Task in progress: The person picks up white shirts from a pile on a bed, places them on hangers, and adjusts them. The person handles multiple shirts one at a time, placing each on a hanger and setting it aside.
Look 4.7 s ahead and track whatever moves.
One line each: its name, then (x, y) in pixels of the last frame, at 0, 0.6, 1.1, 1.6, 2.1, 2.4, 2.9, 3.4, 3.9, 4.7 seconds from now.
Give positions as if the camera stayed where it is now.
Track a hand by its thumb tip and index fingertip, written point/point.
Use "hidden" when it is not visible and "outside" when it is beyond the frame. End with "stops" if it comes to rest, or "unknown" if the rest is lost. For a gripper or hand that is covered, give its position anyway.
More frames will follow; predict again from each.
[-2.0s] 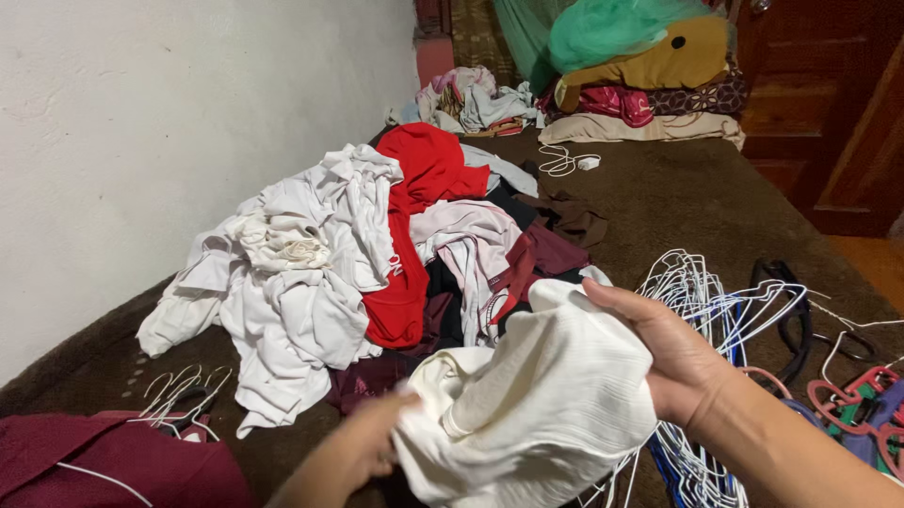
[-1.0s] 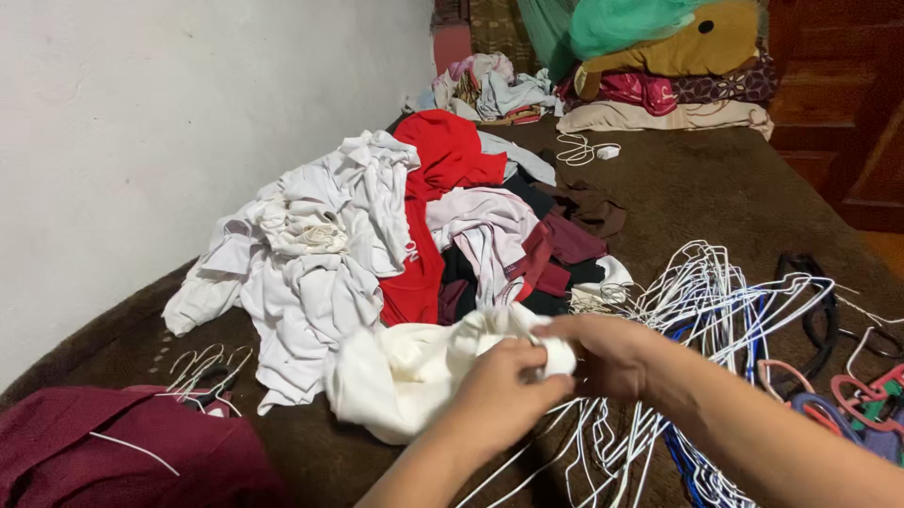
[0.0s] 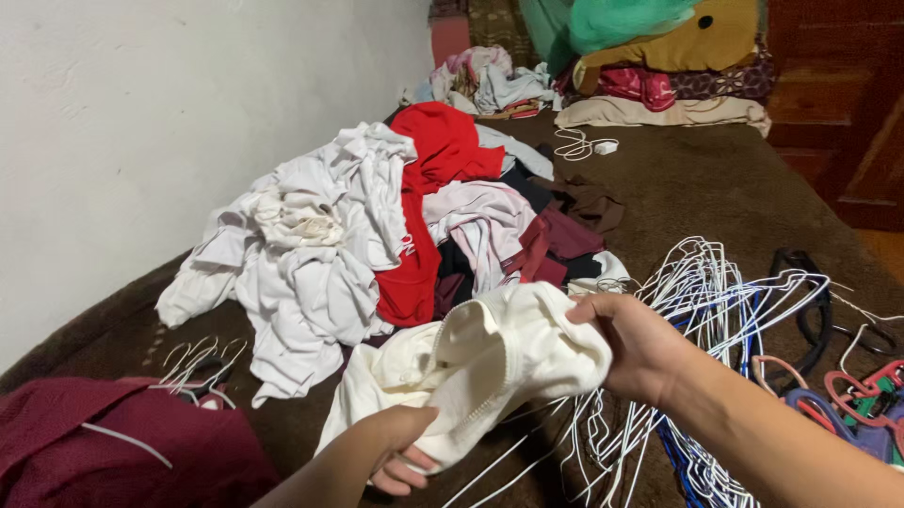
cream ribbed buttoned top: (473, 374) (472, 378) (446, 353) (417, 357) (388, 348) (407, 389) (427, 405) (443, 413) (428, 397) (421, 365)
white wire hanger: hidden hidden hidden hidden hidden hidden (615, 359) (536, 325) (487, 344) (479, 224)
left hand: (436, 411)/(432, 438) (353, 360)/(346, 357) (327, 271)/(320, 269) (257, 262)/(277, 261) (241, 223)/(260, 225) (307, 262)/(325, 265) (407, 307)/(417, 311) (471, 304)/(479, 315) (398, 269)/(401, 259) (398, 220)/(408, 216)
right hand: (571, 314)/(555, 311) (578, 346)/(561, 339) (600, 314)/(584, 319) (633, 434)/(627, 448) (564, 395)/(549, 404) (550, 366)/(532, 376) (598, 375)/(584, 372) (545, 390)/(526, 385) (502, 449)/(478, 453) (513, 205)/(493, 209)

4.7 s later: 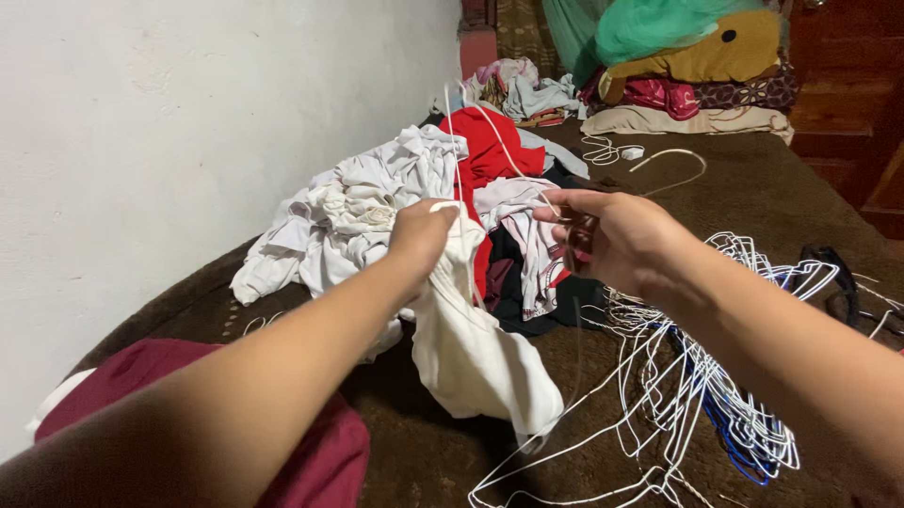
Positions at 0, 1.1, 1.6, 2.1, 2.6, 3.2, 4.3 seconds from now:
cream ribbed buttoned top: (473, 346) (458, 356) (467, 359) (480, 377) (476, 375) (482, 380) (492, 300)
white wire hanger: (534, 212) (489, 197) (495, 309) (522, 276) (548, 236) (540, 218) (463, 128)
left hand: (453, 211)/(459, 209) (364, 119)/(389, 120) (342, 145)/(345, 123) (370, 193)/(374, 183) (416, 198)/(412, 200) (502, 215)/(493, 206) (379, 100)/(379, 115)
right hand: (567, 193)/(546, 198) (524, 231)/(513, 206) (515, 324)/(494, 315) (541, 281)/(521, 272) (568, 227)/(544, 227) (568, 211)/(545, 207) (683, 233)/(672, 247)

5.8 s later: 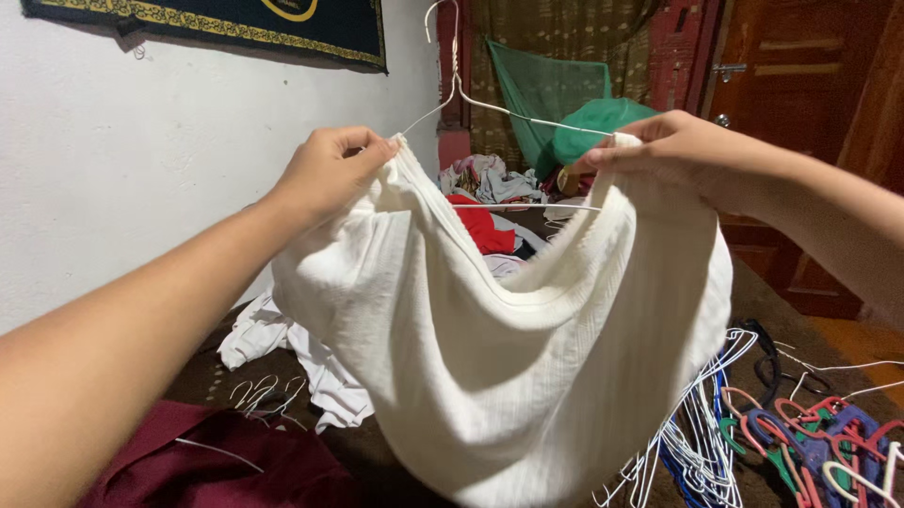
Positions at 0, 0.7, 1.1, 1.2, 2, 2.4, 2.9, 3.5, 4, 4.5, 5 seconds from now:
cream ribbed buttoned top: (501, 346) (531, 315) (508, 322) (503, 330) (487, 325) (505, 349) (496, 350) (505, 340) (487, 341) (430, 332) (377, 302)
white wire hanger: (459, 134) (531, 126) (533, 106) (518, 114) (472, 131) (503, 160) (502, 144) (528, 127) (489, 134) (431, 127) (366, 82)
left hand: (394, 144)/(392, 168) (336, 167)/(339, 168) (292, 148)/(287, 148) (325, 158)/(283, 150) (503, 168)/(509, 211) (453, 190)/(470, 196) (367, 142)/(387, 150) (326, 146)/(332, 145) (342, 119)/(346, 114) (250, 132)/(264, 130) (171, 243)/(158, 241)
right hand: (595, 160)/(594, 172) (669, 124)/(665, 145) (665, 128)/(668, 152) (644, 133)/(643, 158) (470, 217)/(457, 200) (440, 218)/(425, 210) (635, 143)/(655, 114) (653, 147)/(649, 175) (610, 151)/(610, 184) (592, 175)/(585, 181) (535, 121)/(529, 128)

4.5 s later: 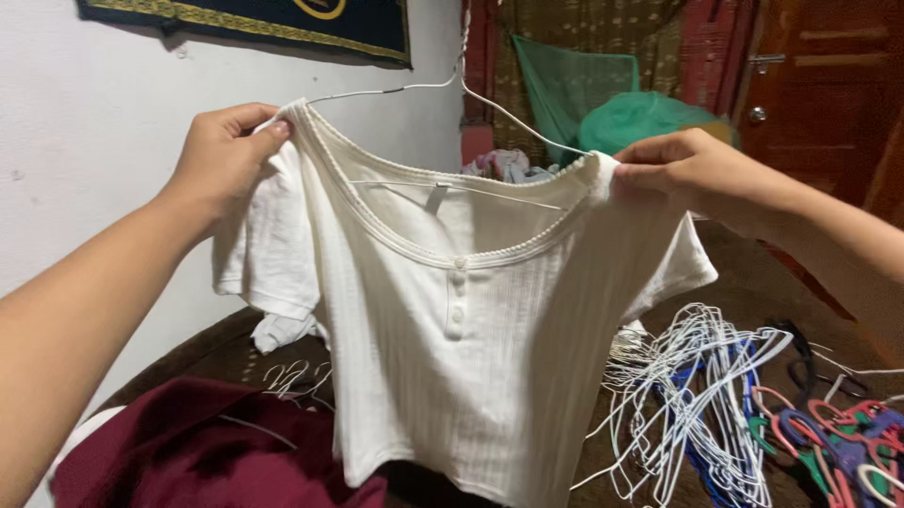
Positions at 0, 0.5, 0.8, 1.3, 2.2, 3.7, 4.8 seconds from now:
cream ribbed buttoned top: (459, 317) (393, 294) (307, 293) (193, 345) (38, 478) (231, 363) (231, 363)
white wire hanger: (460, 120) (401, 76) (335, 69) (209, 105) (187, 266) (268, 410) (268, 410)
plain white shirt: (392, 339) (392, 339) (392, 339) (392, 339) (392, 339) (392, 339) (407, 300)
left hand: (288, 127)/(300, 125) (213, 232)/(201, 232) (53, 236)/(64, 254) outside outside (287, 334)/(292, 338) (391, 337)/(389, 333)
right hand: (619, 166)/(612, 173) (563, 113)/(556, 121) (503, 104)/(496, 113) (394, 145)/(390, 156) (275, 332)/(277, 343) (483, 346)/(477, 349) (552, 350)/(542, 355)

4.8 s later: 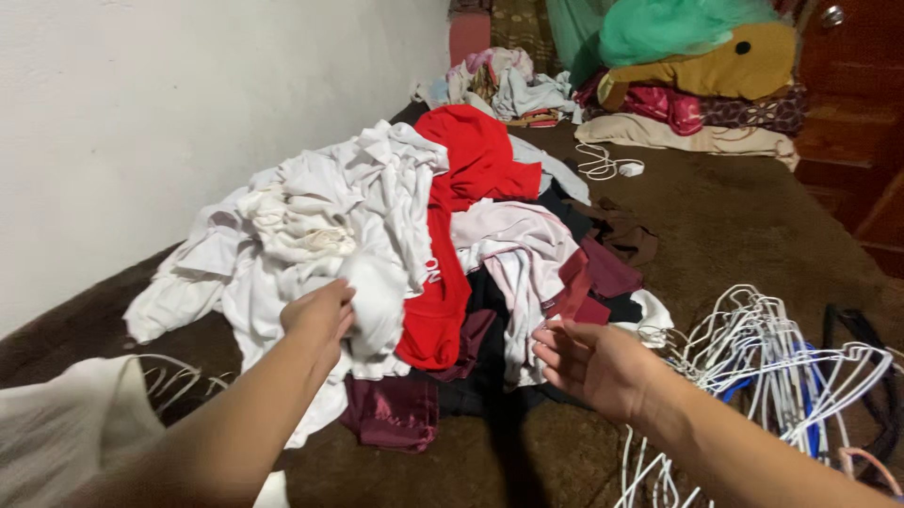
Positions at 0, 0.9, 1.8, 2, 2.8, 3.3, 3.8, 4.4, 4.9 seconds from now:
plain white shirt: (346, 317) (447, 379) (447, 362) (472, 348) (550, 263) (564, 252) (574, 347) (481, 348) (524, 406)
left hand: (351, 291)/(349, 283) (397, 338)/(389, 342) (504, 208)/(503, 206) (603, 152)/(609, 143) (467, 225)/(469, 228) (432, 136)/(433, 131) (623, 365)/(544, 283) (441, 204)/(441, 216) (534, 277)/(496, 236)
right hand: (570, 326)/(555, 329) (528, 320)/(503, 324) (475, 316)/(508, 274) (500, 260)/(488, 261) (808, 66)/(744, 100) (788, 95)/(756, 120) (593, 160)/(575, 197) (549, 265)/(547, 288) (571, 207)/(552, 214)

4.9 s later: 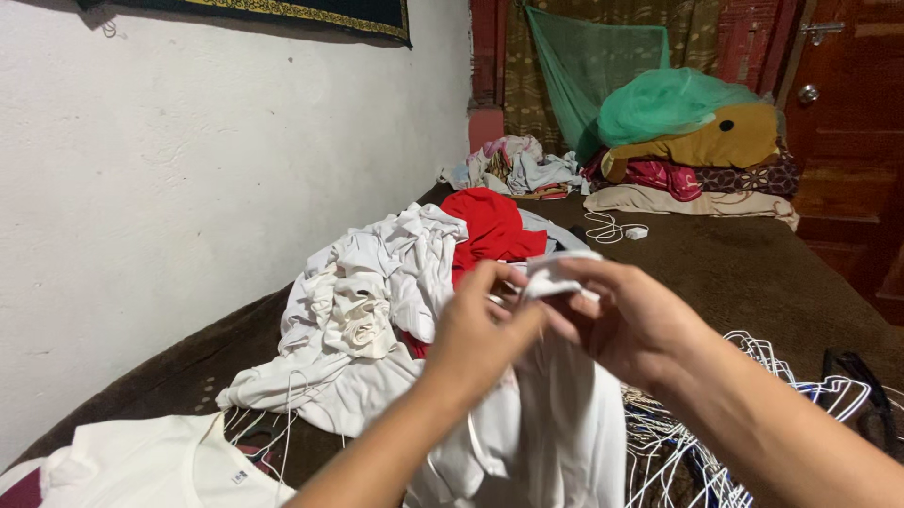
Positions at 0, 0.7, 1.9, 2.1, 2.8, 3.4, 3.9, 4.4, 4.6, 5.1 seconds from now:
plain white shirt: (537, 402) (516, 391) (537, 428) (533, 441) (587, 468) (626, 491) outside (539, 431) (549, 398) (529, 447)
left hand: (541, 310)/(513, 283) (606, 237)/(610, 248) (590, 317)/(562, 312) (571, 322)/(575, 328) (593, 343)/(595, 346) (643, 338)/(652, 352) (683, 471)/(661, 424) (453, 364)/(452, 366) (429, 348)/(448, 351) (561, 305)/(572, 294)
right hand: (565, 260)/(552, 266) (553, 270)/(540, 280) (580, 302)/(541, 307) (574, 332)/(537, 327) (620, 340)/(588, 339) (633, 355)/(604, 353) (588, 391)/(565, 397) (643, 342)/(620, 343) (742, 291)/(719, 293) (568, 412)/(559, 424)

